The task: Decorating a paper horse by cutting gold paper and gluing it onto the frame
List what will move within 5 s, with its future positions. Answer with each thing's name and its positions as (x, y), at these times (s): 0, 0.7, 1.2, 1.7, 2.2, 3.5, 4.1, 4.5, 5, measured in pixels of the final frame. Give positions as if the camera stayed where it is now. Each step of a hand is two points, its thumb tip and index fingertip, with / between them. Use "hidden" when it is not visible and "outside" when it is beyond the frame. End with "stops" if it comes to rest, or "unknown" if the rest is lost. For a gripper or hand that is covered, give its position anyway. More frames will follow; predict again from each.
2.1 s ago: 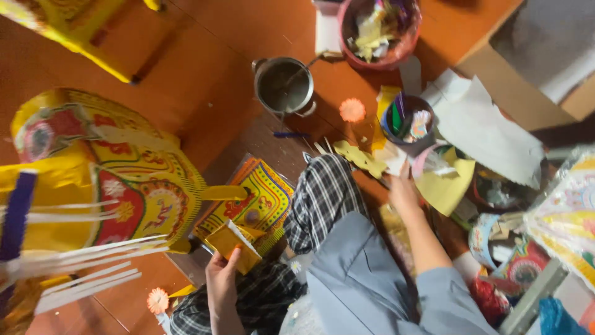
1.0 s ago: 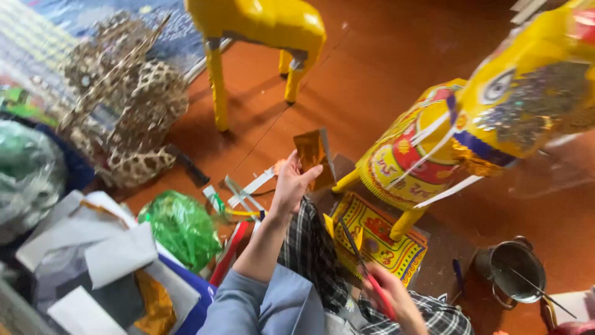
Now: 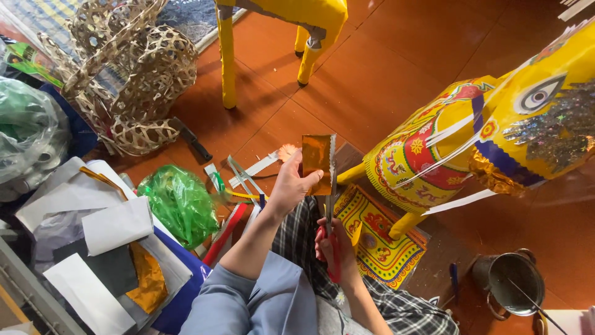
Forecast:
folded gold paper: (318, 163) (320, 163) (324, 171) (316, 168) (299, 146) (345, 218) (317, 184) (353, 212) (349, 187)
red-handled scissors: (331, 242) (331, 241) (333, 236) (327, 219) (335, 194) outside outside stops
gold foil scrap: outside outside outside outside outside outside outside (388, 255) (384, 254)
left hand: (324, 170)/(324, 154) (326, 171)/(328, 156) (328, 180)/(331, 165) (322, 176)/(322, 164) (309, 154)/(301, 141) (358, 209)/(361, 211) (324, 181)/(329, 191) (356, 215)/(361, 205) (347, 196)/(349, 188)
right hand: (321, 238)/(319, 225) (320, 231)/(320, 226) (324, 224)/(321, 219) (317, 210)/(318, 207) (321, 189)/(324, 180) outside outside (367, 264)/(372, 261) outside

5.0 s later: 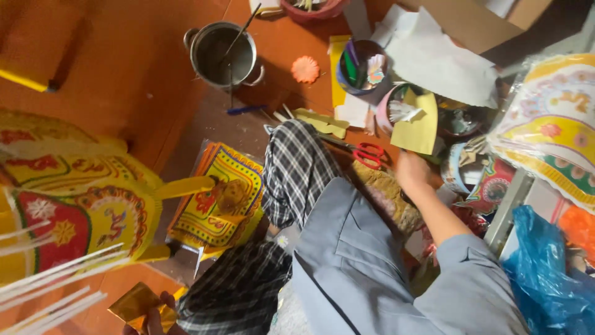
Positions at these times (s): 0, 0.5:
folded gold paper: (141, 309) (180, 270)
left hand: (154, 304)/(144, 305) (186, 285)/(169, 283)
right hand: (397, 164)/(394, 158) (393, 160)/(395, 146)

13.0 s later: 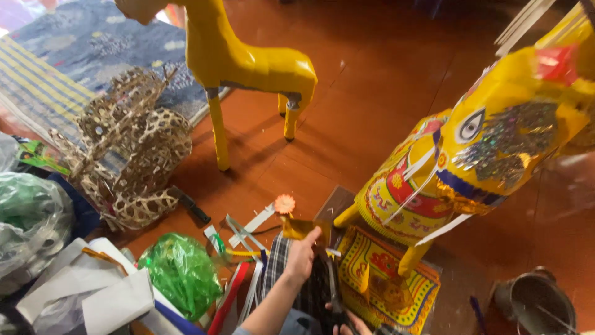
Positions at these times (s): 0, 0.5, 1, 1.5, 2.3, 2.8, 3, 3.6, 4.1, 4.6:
folded gold paper: (303, 229) (304, 237) (306, 244) (303, 245) (297, 240) (296, 236) (295, 234) (306, 222) (289, 203) (305, 212)
black scissors: (336, 298) (338, 301) (329, 298) (327, 294) (322, 282) (325, 280) (326, 278) (335, 277) (344, 277) (332, 270)
left hand: (319, 229)/(320, 230) (320, 237)/(312, 229) (323, 242)/(311, 235) (324, 241)/(311, 237) (315, 236)/(302, 229) (314, 235)/(304, 230) (312, 237)/(304, 230) (318, 241)/(321, 231) (301, 214)/(295, 207) (322, 229)/(316, 224)
right hand: (340, 322)/(329, 309) (327, 310)/(325, 298) (311, 314)/(322, 286) (310, 304)/(320, 283) (309, 295)/(316, 275) (312, 293)/(318, 269) (315, 292)/(319, 269) (326, 287)/(326, 267) (333, 292)/(337, 288) (316, 289)/(328, 273)

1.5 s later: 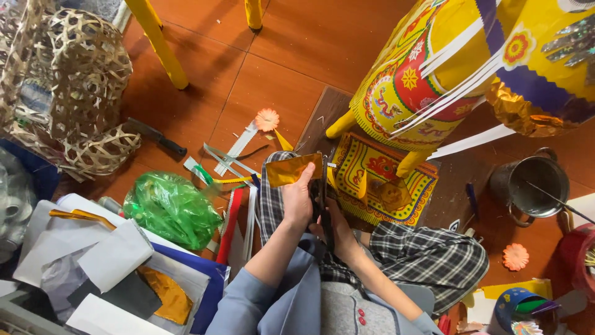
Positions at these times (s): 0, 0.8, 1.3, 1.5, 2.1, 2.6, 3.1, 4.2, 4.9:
folded gold paper: (293, 169) (285, 163) (284, 159) (282, 157) (291, 146) (269, 121) (289, 130) (293, 137) (298, 146)
black scissors: (324, 212) (319, 203) (322, 201) (323, 200) (332, 198) (341, 193) (328, 191) (327, 191) (325, 187)
left hand: (316, 163)/(301, 158) (305, 157)/(289, 150) (304, 156)/(292, 151) (302, 157)/(292, 150) (309, 167)/(311, 153) (285, 133)/(277, 124) (312, 148)/(305, 142) (315, 153)/(309, 147) (311, 142)/(302, 145)
right hand: (308, 226)/(316, 202) (306, 218)/(311, 196) (309, 217)/(312, 190) (312, 216)/(313, 190) (323, 211)/(321, 188) (330, 209)/(334, 203) (313, 212)/(323, 194) (313, 211)/(321, 185) (309, 208)/(317, 176)

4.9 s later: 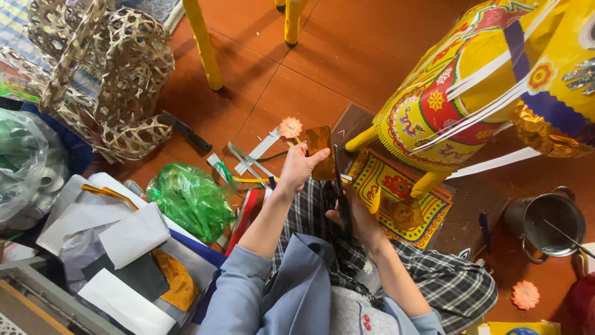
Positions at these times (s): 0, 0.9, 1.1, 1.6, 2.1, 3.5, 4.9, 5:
folded gold paper: (321, 153) (315, 156) (318, 163) (312, 156) (297, 143) (283, 166) (353, 186) (361, 189)
black scissors: (341, 195) (337, 195) (337, 188) (328, 174) (324, 162) (320, 149) (405, 222) (401, 223)
left hand: (334, 150)/(325, 152) (324, 137)/(319, 136) (328, 144)/(322, 143) (323, 136)/(318, 134) (295, 124)/(290, 123) (295, 181)/(293, 176) (362, 190)/(360, 187) (371, 194)/(367, 193)
right hand: (324, 213)/(334, 184) (326, 207)/(329, 186) (323, 203)/(333, 173) (311, 193)/(320, 165) (308, 179)/(316, 155) (322, 160)/(323, 138) (388, 228)/(414, 225) (384, 217)/(406, 222)

